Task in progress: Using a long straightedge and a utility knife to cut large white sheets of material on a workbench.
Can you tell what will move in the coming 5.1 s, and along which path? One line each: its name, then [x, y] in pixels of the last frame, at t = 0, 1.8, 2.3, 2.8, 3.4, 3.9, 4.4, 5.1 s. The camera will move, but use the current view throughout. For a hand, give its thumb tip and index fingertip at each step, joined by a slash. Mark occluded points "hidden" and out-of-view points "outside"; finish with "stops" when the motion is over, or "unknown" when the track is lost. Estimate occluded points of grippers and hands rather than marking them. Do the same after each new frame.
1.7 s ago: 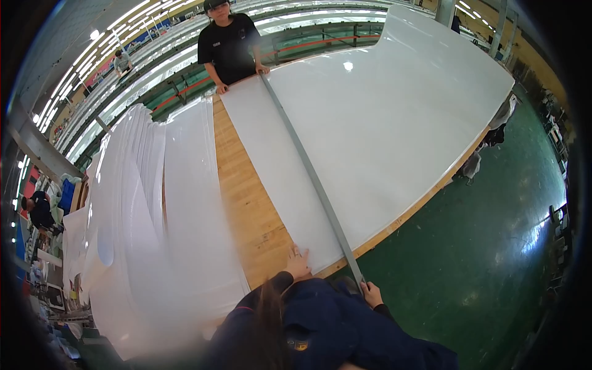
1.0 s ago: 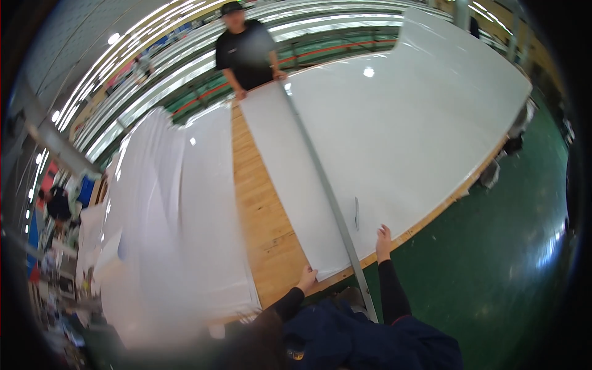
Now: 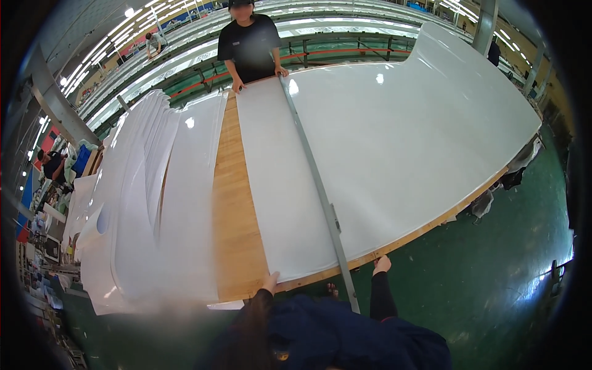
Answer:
large glossy white sheet: [384, 157] [368, 162] [372, 177] [370, 201] [366, 205] [376, 194] stops
left hand: [280, 272]/[279, 269] [305, 269]/[303, 267] [306, 269]/[307, 270] [283, 279]/[282, 284] [277, 280]/[272, 280] [306, 279]/[303, 264] [305, 281]/[302, 265] [313, 278]/[309, 262]
right hand: [385, 257]/[383, 254] [397, 233]/[401, 234] [404, 226]/[406, 230] [393, 235]/[393, 241] [412, 225]/[418, 224] [380, 219]/[391, 208] unknown

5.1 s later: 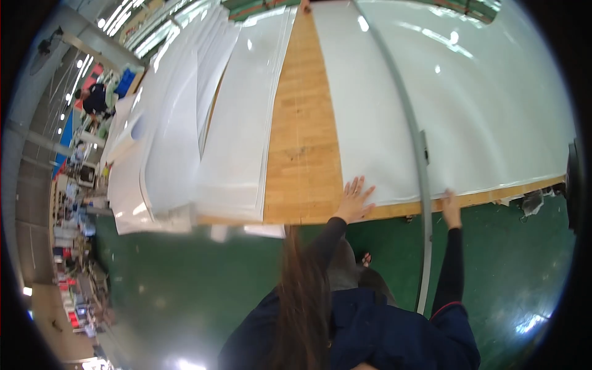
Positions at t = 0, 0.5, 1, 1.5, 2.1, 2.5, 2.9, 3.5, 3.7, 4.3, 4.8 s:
long metal straightedge: [416, 143] [426, 151] [431, 157] [438, 159] [440, 160] [436, 158] [432, 158] [441, 157] [441, 157] [441, 158] [440, 162]
left hand: [377, 204]/[378, 185] [349, 217]/[357, 194] [345, 212]/[356, 195] [344, 212]/[355, 195] [344, 212]/[355, 195] [343, 213]/[356, 195] [340, 215]/[352, 198] unknown
right hand: [449, 199]/[452, 192] [421, 249]/[430, 241] [424, 240]/[430, 239] [432, 238]/[438, 237] [429, 239]/[435, 239] [418, 242]/[423, 246] [406, 243]/[412, 245] [426, 239]/[433, 238] stops

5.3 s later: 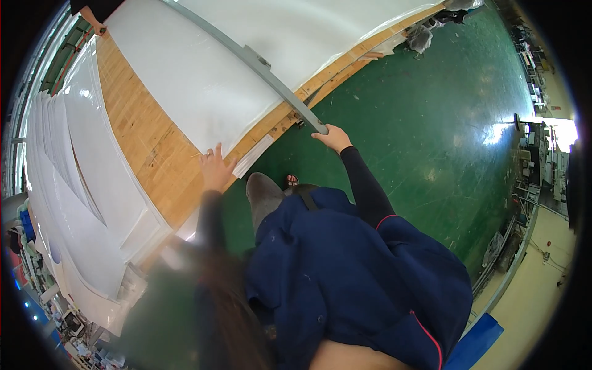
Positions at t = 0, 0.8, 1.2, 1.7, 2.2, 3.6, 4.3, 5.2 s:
long metal straightedge: [258, 67] [205, 41] [205, 41] [205, 41] [220, 34] [223, 37] [223, 37] [208, 29]
utility knife: [258, 57] [258, 57] [258, 57] [258, 57] [258, 57] [253, 34] [291, 60] [284, 81]
left hand: [228, 161]/[222, 142] [233, 151]/[228, 140] [232, 153]/[228, 138] [250, 132]/[240, 117] [268, 130]/[260, 110] [266, 135]/[259, 113] [269, 135]/[263, 113] [256, 90]/[260, 89]
right hand: [314, 136]/[323, 129] [228, 129]/[219, 114] [233, 121]/[225, 104] [243, 104]/[238, 89] [289, 116]/[299, 99] [258, 37]/[255, 37] [294, 69]/[294, 69] [288, 87]/[293, 90]

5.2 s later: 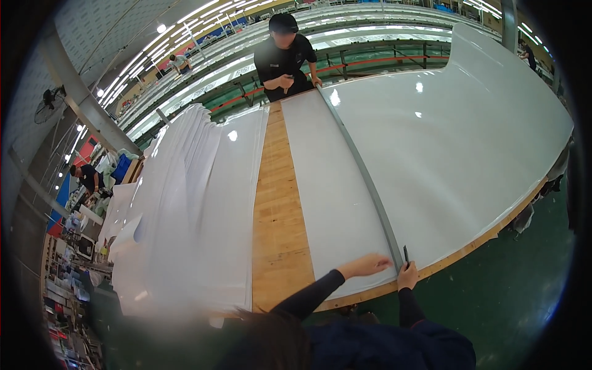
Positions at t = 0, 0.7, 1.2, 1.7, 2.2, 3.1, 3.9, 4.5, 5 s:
long metal straightedge: [369, 183] [370, 190] [374, 201] [381, 199] [384, 197] [396, 255] [399, 264] [391, 242] [387, 216]
utility knife: [406, 257] [403, 256] [417, 262] [383, 182] [399, 213] [423, 271] [411, 282] [416, 280] hidden
right hand: [407, 263]/[409, 267] [401, 261]/[403, 265] [417, 271]/[415, 270] [388, 193]/[389, 190] [359, 157]/[355, 149] [418, 278]/[422, 279] [401, 295]/[414, 285] [411, 288]/[422, 281] [376, 181]/[371, 169]

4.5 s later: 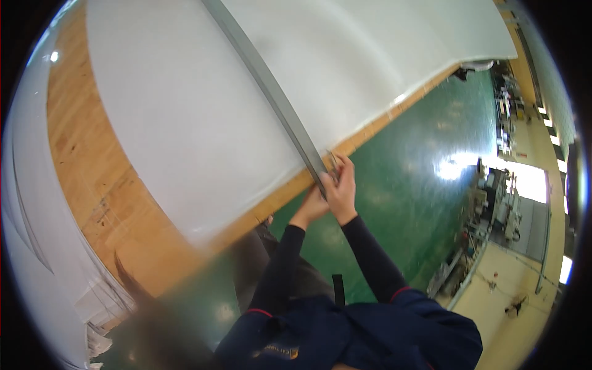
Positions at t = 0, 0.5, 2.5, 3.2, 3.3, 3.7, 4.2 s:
long metal straightedge: [282, 106] [267, 65] [225, 4] [278, 83] [282, 89] [290, 115] [285, 94]
left hand: [343, 195]/[339, 173] [351, 207]/[346, 187] [345, 195]/[341, 189] [345, 183]/[339, 178] [346, 182]/[340, 176] stops
right hand: [326, 174]/[339, 160] [233, 7]/outside [236, 33]/[238, 30] [294, 109]/[286, 96] [303, 123]/[292, 106] [326, 173]/[313, 147] [328, 174]/[317, 151]

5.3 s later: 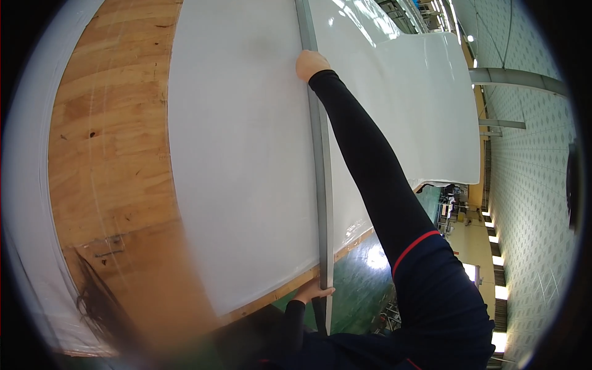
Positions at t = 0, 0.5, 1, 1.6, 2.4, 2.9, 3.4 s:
long metal straightedge: [321, 153] [317, 194] [321, 236] [316, 227] [322, 235] [310, 213] [314, 155]
white sheet strip: hidden hidden hidden [243, 186] [243, 186] [226, 149] [201, 60]
left hand: [332, 291]/[328, 284] [327, 282]/[323, 275] [325, 273]/[319, 267] [321, 265]/[315, 256] [310, 283]/[304, 284] [272, 234]/[271, 231] [72, 104]/[51, 59]
right hand: [303, 63]/[302, 66] [306, 123]/[305, 122] [311, 199]/[310, 193] [315, 250]/[313, 237] [328, 269]/[333, 251] [330, 266]/[328, 256] [330, 266]/[325, 262]

